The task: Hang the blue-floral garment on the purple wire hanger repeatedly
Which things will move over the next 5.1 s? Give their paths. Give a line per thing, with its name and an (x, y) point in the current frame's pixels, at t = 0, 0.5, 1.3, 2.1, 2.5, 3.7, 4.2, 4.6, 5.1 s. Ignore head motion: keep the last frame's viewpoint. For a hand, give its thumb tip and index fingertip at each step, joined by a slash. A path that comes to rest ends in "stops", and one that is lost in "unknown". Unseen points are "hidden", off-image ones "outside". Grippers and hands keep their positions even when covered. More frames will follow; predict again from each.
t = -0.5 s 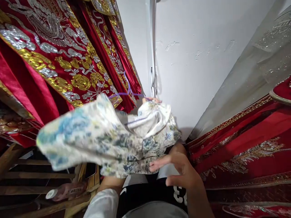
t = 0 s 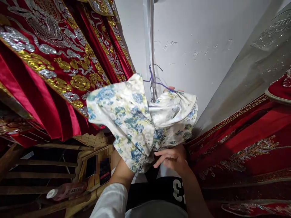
blue-floral garment: hidden (148, 128) (148, 125) (150, 124) (153, 119) (150, 121) (158, 127) (167, 136) (153, 136)
right hand: (162, 161)/(153, 155) (158, 142)/(160, 147) (157, 133)/(160, 140) (159, 137)/(159, 145) (157, 118)/(155, 123) (157, 134)/(157, 140) (161, 142)/(163, 150) (164, 132)/(155, 142) (158, 117)/(153, 111)

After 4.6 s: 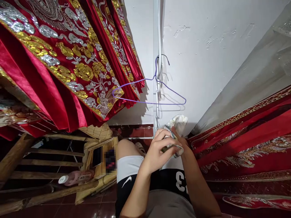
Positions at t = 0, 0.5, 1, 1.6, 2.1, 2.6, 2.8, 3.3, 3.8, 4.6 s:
blue-floral garment: (174, 130) (158, 130) (150, 133) (156, 125) (167, 117) (160, 120) (163, 113) (127, 161) (167, 124) (159, 120)
purple wire hanger: (154, 86) (154, 86) (154, 86) (162, 86) (156, 85) (155, 86) (151, 75) (115, 129) (180, 93) (159, 86)
left hand: (178, 147)/(181, 148) (152, 133)/(143, 140) (130, 130)/(127, 133) (140, 95)/(143, 91) (131, 90)/(130, 90) (131, 90)/(133, 91) (132, 84)/(129, 89) (122, 95)/(131, 110) (148, 107)/(155, 111) (157, 139)/(154, 131)
right hand: (170, 127)/(160, 136) (164, 111)/(158, 105) (173, 116)/(167, 112) (181, 116)/(173, 106) (194, 95)/(199, 95) (205, 92)/(190, 94) (215, 80)/(201, 81) (160, 122)/(156, 113) (218, 106)/(210, 107) (191, 129)/(194, 128)

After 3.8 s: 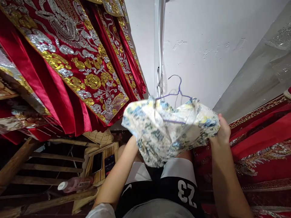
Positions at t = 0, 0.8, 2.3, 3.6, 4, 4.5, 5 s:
blue-floral garment: (168, 129) (160, 125) (162, 120) (155, 119) (169, 120) (170, 144) (162, 148)
purple wire hanger: (179, 100) (159, 93) stops
left hand: (149, 112)/(156, 116) (158, 144)/(155, 136) (161, 145)/(163, 147) unknown
right hand: (217, 112)/(210, 113) (192, 134)/(194, 133) (165, 116)/(168, 123) (160, 133)/(160, 143) (170, 139)/(171, 152) (176, 132)/(171, 139) (161, 148)/(161, 145)

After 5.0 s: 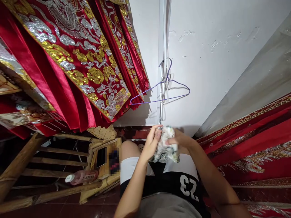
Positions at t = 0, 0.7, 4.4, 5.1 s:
blue-floral garment: (166, 144) (158, 133) (155, 121) (164, 117)
left hand: (161, 132)/(164, 129) (137, 134)/(136, 135) unknown
right hand: (165, 145)/(165, 142) (172, 110)/(170, 111) (164, 138)/(166, 145) (161, 133)/(161, 139)

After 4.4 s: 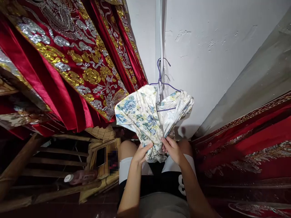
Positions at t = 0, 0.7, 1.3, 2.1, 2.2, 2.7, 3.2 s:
blue-floral garment: (152, 121) (161, 117) (161, 118) (161, 114) (160, 116) (171, 133) (165, 138)
right hand: (161, 139)/(163, 145) (158, 133)/(159, 139) (162, 97)/(161, 104) (160, 125)/(161, 131) (159, 130)/(160, 137) (171, 128)/(167, 135) unknown

